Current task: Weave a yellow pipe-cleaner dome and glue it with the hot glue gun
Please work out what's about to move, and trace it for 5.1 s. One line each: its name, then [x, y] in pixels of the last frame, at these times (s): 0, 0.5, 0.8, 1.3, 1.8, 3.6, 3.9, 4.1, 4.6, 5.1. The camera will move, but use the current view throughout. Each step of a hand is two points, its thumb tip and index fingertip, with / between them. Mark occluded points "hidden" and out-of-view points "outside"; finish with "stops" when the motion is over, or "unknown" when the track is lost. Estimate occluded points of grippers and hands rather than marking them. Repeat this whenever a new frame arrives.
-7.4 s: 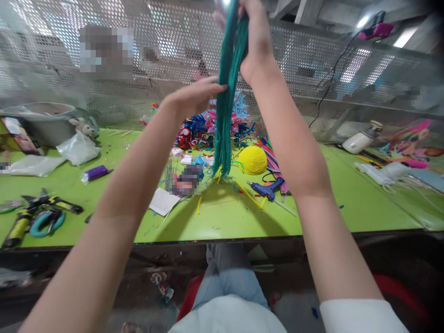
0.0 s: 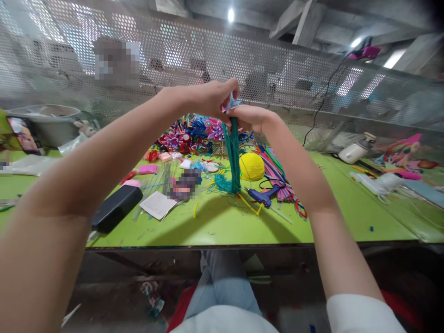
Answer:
teal yarn skein: [232, 157] [232, 160] [229, 157] [224, 162] [221, 161] hidden [195, 139] [200, 138] [210, 136] [210, 153]
left hand: [231, 126]/[235, 99] [232, 129]/[227, 105] [230, 111]/[221, 98] [221, 128]/[223, 119] [222, 131]/[222, 134] unknown
right hand: [222, 116]/[224, 121] [218, 126]/[223, 127] [218, 113]/[221, 120] [222, 125]/[223, 126] [221, 133]/[217, 126] [248, 180]/[244, 177] [267, 216]/[263, 215] [262, 217]/[261, 219] [237, 135]/[239, 135] [216, 107]/[213, 105]

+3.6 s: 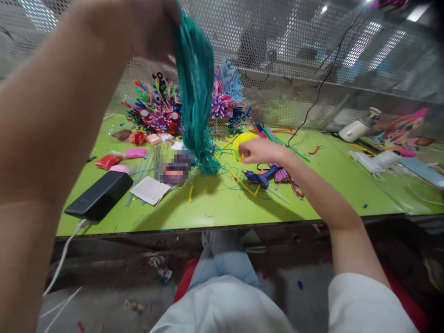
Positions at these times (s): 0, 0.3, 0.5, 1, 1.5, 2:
teal yarn skein: hidden [184, 116] [189, 114] [201, 111] [202, 132] [210, 127]
right hand: [246, 162]/[241, 158] [265, 197]/[261, 196] [260, 198]/[259, 200] [231, 108]/[233, 108] [204, 71]/[200, 69] [216, 70]/[209, 65]

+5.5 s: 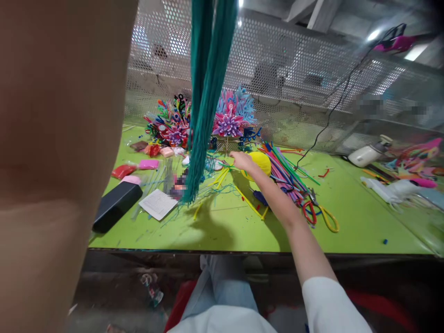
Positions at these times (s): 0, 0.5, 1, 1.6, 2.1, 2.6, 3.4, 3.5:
teal yarn skein: hidden [220, 175] [213, 184] [209, 187] [210, 187] [217, 189] [232, 188] [228, 189]
long yellow pipe cleaner: [225, 172] [225, 172] [233, 158] [242, 147] [285, 150] [285, 170] hidden hidden

